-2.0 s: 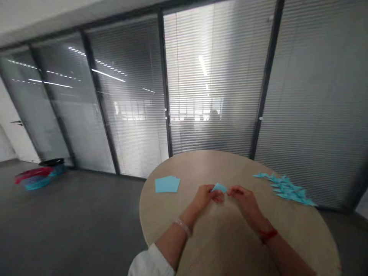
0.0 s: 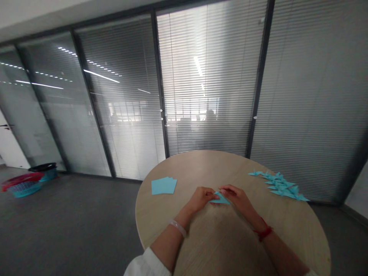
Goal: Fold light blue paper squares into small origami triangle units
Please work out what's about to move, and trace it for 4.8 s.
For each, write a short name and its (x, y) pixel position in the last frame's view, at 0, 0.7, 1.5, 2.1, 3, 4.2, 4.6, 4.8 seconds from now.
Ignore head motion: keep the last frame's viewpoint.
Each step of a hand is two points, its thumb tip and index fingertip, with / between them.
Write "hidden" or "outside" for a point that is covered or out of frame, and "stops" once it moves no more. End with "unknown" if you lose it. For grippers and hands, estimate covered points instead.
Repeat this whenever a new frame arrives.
light blue origami paper sheet: (220, 199) (222, 207) (221, 211) (221, 207) (218, 196) (218, 193) (221, 201) (222, 200)
left hand: (219, 197)/(217, 200) (222, 205)/(220, 208) (222, 210)/(221, 212) (222, 204)/(217, 209) (218, 196)/(217, 199) (214, 187)/(214, 193) (218, 193)/(218, 199) (219, 194)/(218, 199)
right hand: (222, 191)/(220, 191) (222, 198)/(219, 199) (222, 202)/(220, 204) (220, 199)/(220, 199) (222, 196)/(221, 195) (223, 193)/(221, 192) (220, 194)/(219, 195) (222, 192)/(222, 196)

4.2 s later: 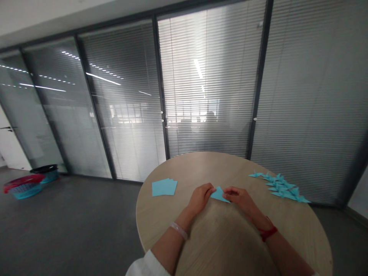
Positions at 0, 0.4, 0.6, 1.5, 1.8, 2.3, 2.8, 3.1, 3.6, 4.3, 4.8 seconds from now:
light blue origami paper sheet: (219, 195) (222, 203) (223, 202) (222, 196) (222, 191) (223, 192) (219, 193) (221, 198) stops
left hand: (215, 189)/(215, 195) (219, 195)/(219, 201) (220, 196)/(219, 200) (220, 200)/(221, 190) (220, 197)/(222, 189) (220, 196)/(224, 188) (217, 189)/(214, 196) (220, 198)/(217, 200) (219, 198)/(212, 201) (219, 198)/(214, 200) (216, 188)/(222, 194)
right hand: (224, 195)/(222, 194) (221, 195)/(220, 197) (223, 194)/(223, 197) (227, 188)/(222, 195) (228, 190)/(221, 190) (227, 191)/(223, 189) (224, 195)/(221, 191) (224, 195)/(223, 195) (224, 194)/(224, 197) (224, 194)/(223, 196) (225, 191)/(224, 192)

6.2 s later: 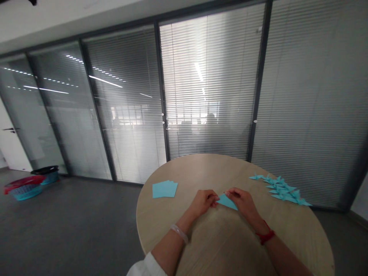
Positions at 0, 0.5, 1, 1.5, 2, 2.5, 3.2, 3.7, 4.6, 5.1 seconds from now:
light blue origami paper sheet: (226, 202) (224, 201) (222, 194) (221, 193) (217, 192) (213, 191) (219, 190) (215, 193) (217, 197) (220, 196)
left hand: (219, 198)/(219, 202) (222, 207)/(224, 194) (219, 199)/(221, 191) (218, 193)/(221, 193) (216, 190)/(215, 197) (214, 190)/(213, 195) (214, 189)/(215, 185) (215, 190)/(215, 186) (217, 195)/(215, 189) (219, 200)/(219, 194)
right hand: (226, 193)/(226, 196) (226, 193)/(225, 197) (227, 190)/(221, 189) (227, 192)/(223, 189) (226, 194)/(222, 187) (221, 200)/(216, 200) (224, 193)/(225, 196) (222, 201)/(225, 201) (224, 194)/(228, 189) (226, 194)/(227, 192)

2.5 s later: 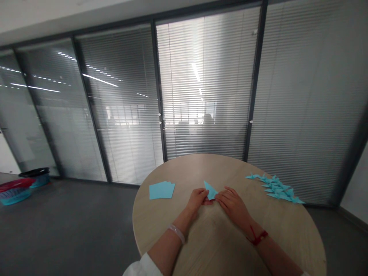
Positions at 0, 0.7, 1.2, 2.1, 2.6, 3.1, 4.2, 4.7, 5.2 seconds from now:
light blue origami paper sheet: (210, 192) (217, 190) (212, 193) (215, 198) (218, 196) (218, 197) (219, 198) (219, 208) (220, 210)
left hand: (212, 190)/(211, 196) (211, 189)/(212, 186) (212, 191)/(213, 186) (214, 195)/(213, 189) (216, 200)/(217, 195) (209, 188)/(215, 190) (214, 191)/(212, 189) (216, 194)/(214, 192) (216, 195)/(214, 187)
right hand: (219, 200)/(213, 201) (222, 194)/(222, 196) (219, 201)/(222, 201) (221, 194)/(225, 189) (223, 194)/(224, 192) (228, 196)/(225, 192) (220, 196)/(219, 196) (218, 197)/(217, 200) (217, 199)/(217, 202)

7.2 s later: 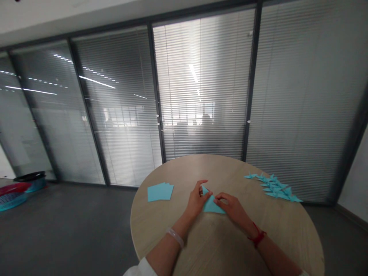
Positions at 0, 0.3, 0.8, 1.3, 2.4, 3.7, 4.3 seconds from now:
light blue origami paper sheet: (211, 203) (211, 203) (203, 193) (211, 201) (213, 205) (209, 200) (205, 198)
left hand: (211, 193)/(207, 182) (214, 196)/(207, 181) (203, 185)/(194, 176) (213, 195)/(209, 190) (206, 186)/(210, 186) (207, 188)/(205, 194) (203, 187)/(201, 190)
right hand: (216, 200)/(214, 201) (216, 199)/(215, 204) (220, 199)/(220, 206) (216, 198)/(215, 199) (217, 201)/(219, 205) (217, 201)/(220, 207) (215, 205)/(214, 191)

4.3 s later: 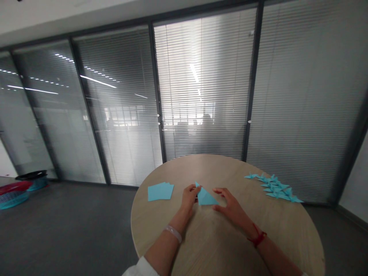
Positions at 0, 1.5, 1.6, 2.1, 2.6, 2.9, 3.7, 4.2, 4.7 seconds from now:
light blue origami paper sheet: (205, 197) (214, 196) (214, 196) (213, 193) (216, 187) (214, 185) (214, 195) stops
left hand: (202, 186)/(201, 189) (211, 194)/(210, 188) (211, 194)/(211, 188) (208, 189)/(204, 194) (207, 187)/(209, 185) (207, 188)/(209, 189) (214, 196)/(206, 183) (214, 195)/(211, 189) (213, 193)/(209, 186)
right hand: (214, 205)/(214, 191) (222, 192)/(222, 198) (221, 192)/(221, 198) (221, 191)/(224, 203) (226, 189)/(219, 186) (224, 190)/(219, 191) (220, 194)/(223, 187) (219, 193)/(219, 190) (220, 193)/(220, 188)

